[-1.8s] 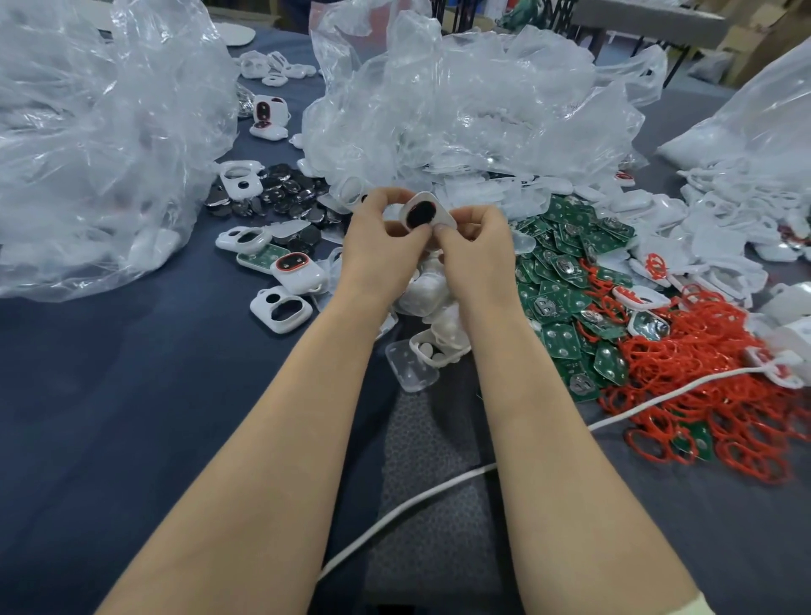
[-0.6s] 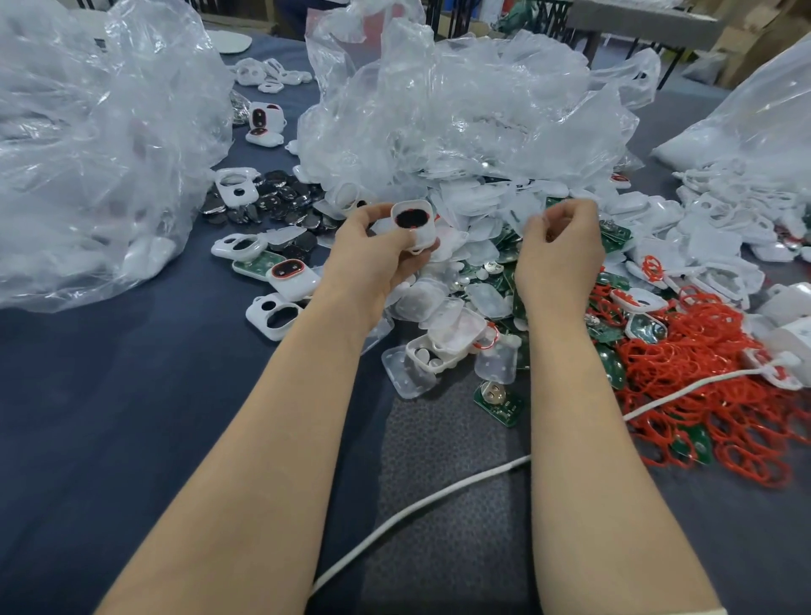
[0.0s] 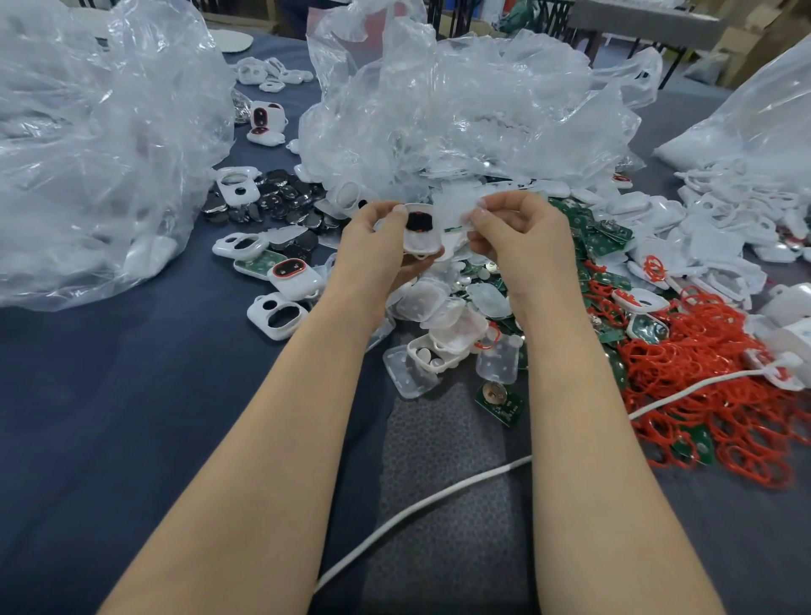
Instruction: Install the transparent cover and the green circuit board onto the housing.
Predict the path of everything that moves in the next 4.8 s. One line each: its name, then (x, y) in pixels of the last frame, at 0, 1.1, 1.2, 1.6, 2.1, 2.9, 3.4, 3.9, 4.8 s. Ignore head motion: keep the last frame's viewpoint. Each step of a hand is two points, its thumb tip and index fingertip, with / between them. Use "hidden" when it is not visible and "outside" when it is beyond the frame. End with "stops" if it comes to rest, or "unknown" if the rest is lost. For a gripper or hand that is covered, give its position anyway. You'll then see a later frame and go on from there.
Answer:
white housing with black oval window: (419, 228) (413, 227) (415, 228) (416, 230) (416, 230) (438, 248) stops
transparent cover: (466, 218) (469, 225) (464, 225) (458, 225) (459, 226) (439, 241) (460, 217) (460, 218) (440, 248)
left hand: (402, 212)/(411, 210) (397, 218)/(401, 211) (399, 219)/(403, 212) (403, 220)/(405, 215) (401, 222)/(405, 214) (425, 227)/(437, 226) (430, 242)/(436, 228) (433, 256)/(440, 234) (430, 265)/(437, 231)
right hand: (471, 214)/(479, 204) (475, 224)/(465, 213) (467, 226)/(463, 202) (471, 214)/(466, 215) (476, 214)/(483, 212) (457, 219)/(446, 213) (479, 204)/(473, 192) (487, 203)/(478, 195) (448, 227)/(461, 214)

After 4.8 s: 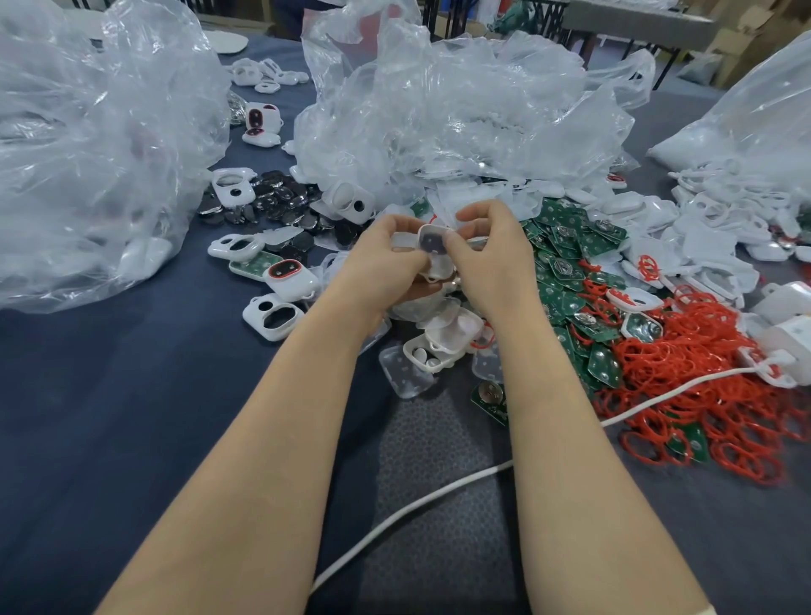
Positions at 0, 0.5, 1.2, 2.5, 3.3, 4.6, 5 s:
white housing with black oval window: (436, 252) (416, 240) (415, 238) (437, 257) (436, 258) (429, 248) (427, 250)
transparent cover: (436, 249) (416, 239) (415, 236) hidden hidden hidden hidden
left hand: (426, 265)/(432, 231) (406, 232)/(406, 221) (414, 227)/(407, 222) (404, 210)/(433, 239) (405, 212)/(434, 242) (404, 217)/(426, 228) (403, 220)/(425, 230)
right hand: (444, 227)/(456, 215) (515, 212)/(509, 203) (557, 230)/(548, 235) (448, 224)/(438, 224) (441, 226)/(430, 226) (432, 235)/(439, 220) (422, 253)/(429, 221)

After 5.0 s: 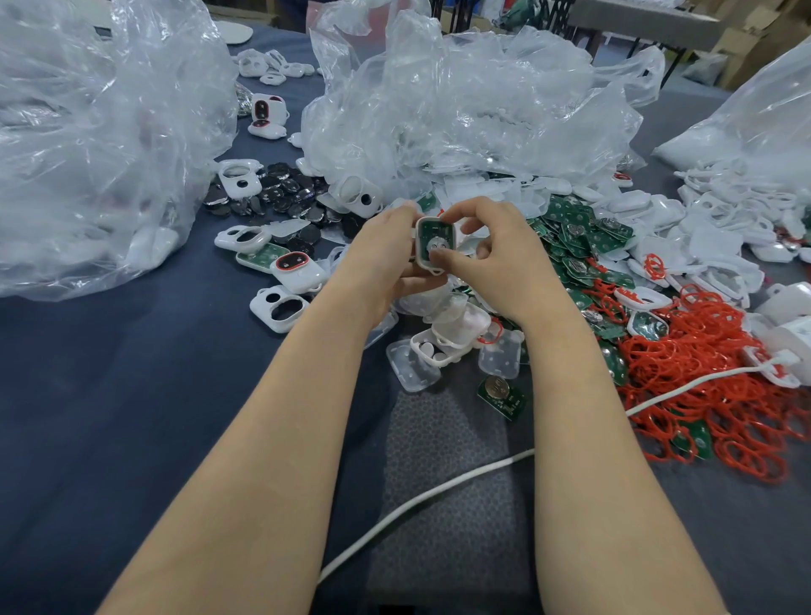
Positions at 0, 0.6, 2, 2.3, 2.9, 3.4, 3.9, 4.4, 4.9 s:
white housing with black oval window: (435, 245) (437, 248) (380, 210) (339, 191) (379, 211) (418, 224) (417, 224) (416, 224) (419, 233)
green circuit board: (436, 241) (439, 245) (381, 207) (339, 189) (379, 208) (415, 220) (417, 220) (416, 221) (420, 231)
white back cover: hidden hidden hidden hidden (428, 210) (444, 210) (469, 218) (466, 230) (470, 237)
left hand: (411, 214)/(433, 225) (413, 216)/(437, 228) (375, 204)/(370, 198) (345, 179)/(335, 181) (381, 206)/(373, 200) (407, 215)/(415, 203) (424, 222)/(414, 202) (428, 230)/(416, 204) (415, 223)/(416, 208)
right hand: (430, 248)/(438, 215) (437, 256)/(440, 221) (429, 338)/(451, 320) (476, 249)/(472, 248) (429, 210)/(422, 213) (451, 213)/(448, 187) (472, 226)/(465, 198) (477, 225)/(482, 201) (481, 226)/(473, 210)

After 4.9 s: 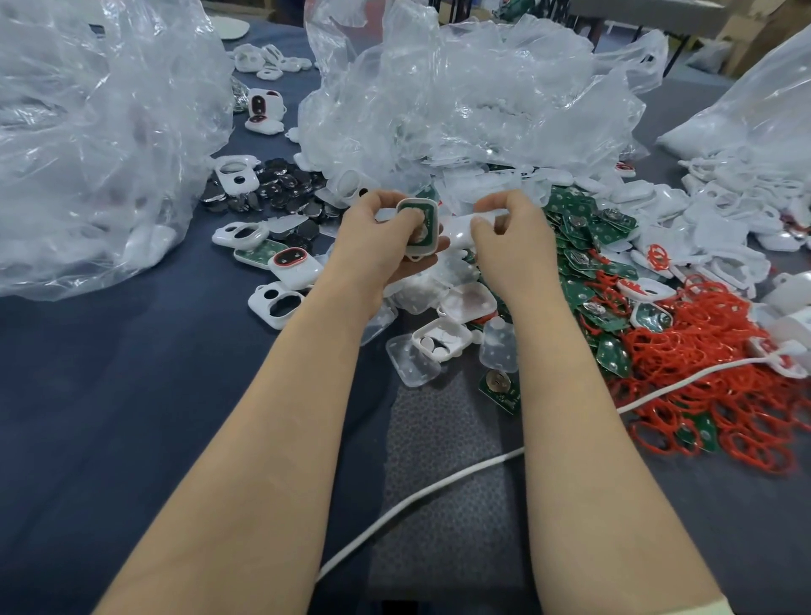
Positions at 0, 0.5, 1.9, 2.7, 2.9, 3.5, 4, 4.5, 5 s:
white housing with black oval window: (417, 227) (415, 227) (439, 239) (435, 242) (437, 242) (432, 241) (460, 215) (442, 197) (430, 187)
white back cover: (469, 230) (469, 207) (439, 236) (435, 240) (437, 241) (432, 240) (461, 213) (442, 195) (430, 185)
left hand: (413, 217)/(414, 201) (405, 204)/(409, 201) (429, 212)/(437, 219) (424, 215)/(434, 216) (432, 213)/(436, 218) (427, 211)/(427, 220) (451, 222)/(464, 218) (427, 206)/(450, 205) (415, 193)/(431, 194)
right hand: (480, 218)/(472, 202) (484, 195)/(485, 184) (441, 207)/(431, 204) (438, 214)/(442, 218) (441, 217)/(446, 221) (443, 220)/(437, 224) (482, 198)/(479, 204) (445, 208)/(430, 208) (448, 197)/(423, 211)

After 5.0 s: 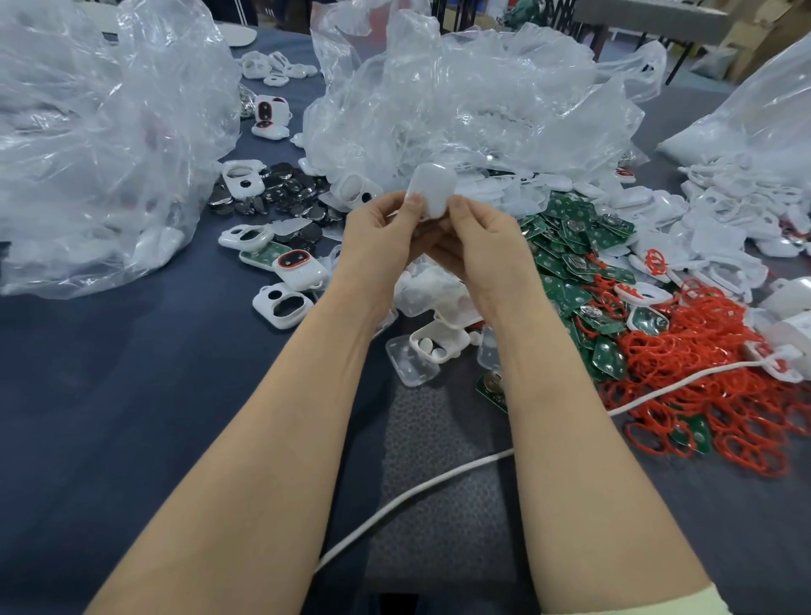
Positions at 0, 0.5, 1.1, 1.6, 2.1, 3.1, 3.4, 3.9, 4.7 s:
white housing with black oval window: (430, 191) (450, 209) (447, 211) (459, 214) (432, 207) (426, 205) (436, 209) stops
white back cover: (430, 190) (451, 209) (447, 211) (457, 216) hidden hidden hidden hidden hidden
left hand: (416, 198)/(431, 198) (434, 216)/(436, 217) (438, 216)/(441, 206) (426, 212)/(426, 215) (415, 198)/(423, 178) (425, 196)/(414, 191) (434, 210)/(432, 197) (428, 200)/(437, 193) (422, 204)/(425, 197)
right hand: (448, 202)/(423, 215) (465, 210)/(470, 208) (454, 205)/(455, 197) (451, 195)/(457, 190) (449, 215)/(447, 204) (434, 210)/(425, 211) (445, 202)/(441, 198) (446, 207)/(438, 198) (436, 216)/(430, 210)

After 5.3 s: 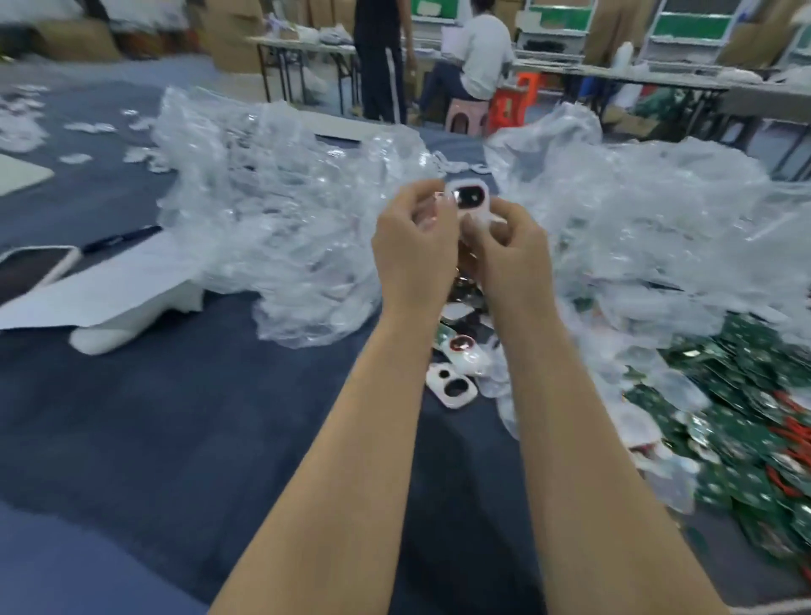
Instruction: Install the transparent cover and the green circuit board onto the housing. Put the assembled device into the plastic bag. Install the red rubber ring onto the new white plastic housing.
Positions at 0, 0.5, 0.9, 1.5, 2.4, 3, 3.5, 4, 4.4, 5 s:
large clear plastic bag: (294, 213) (321, 218) (325, 214) (372, 243) stops
empty white plastic housing: hidden hidden hidden hidden hidden (695, 341) (753, 378) (586, 322) (584, 326) (594, 334)
red rubber ring: hidden hidden hidden hidden hidden hidden (793, 409) (626, 316) (592, 319) (600, 321)
left hand: (442, 196)/(445, 181) (213, 228)/(212, 239) (298, 236)/(320, 237) (362, 206)/(357, 201) (489, 289)/(497, 292) (701, 326)/(704, 333) (742, 364)/(736, 361) (575, 303)/(589, 314) (571, 308)/(589, 314) (586, 310)/(607, 318)
right hand: (465, 222)/(466, 211) (362, 264)/(371, 260) (333, 263)/(333, 259) (399, 232)/(382, 236) (522, 289)/(525, 282) (712, 345)/(713, 353) outside/(807, 417) (634, 311)/(637, 315) (606, 314)/(600, 307) (612, 315)/(610, 315)

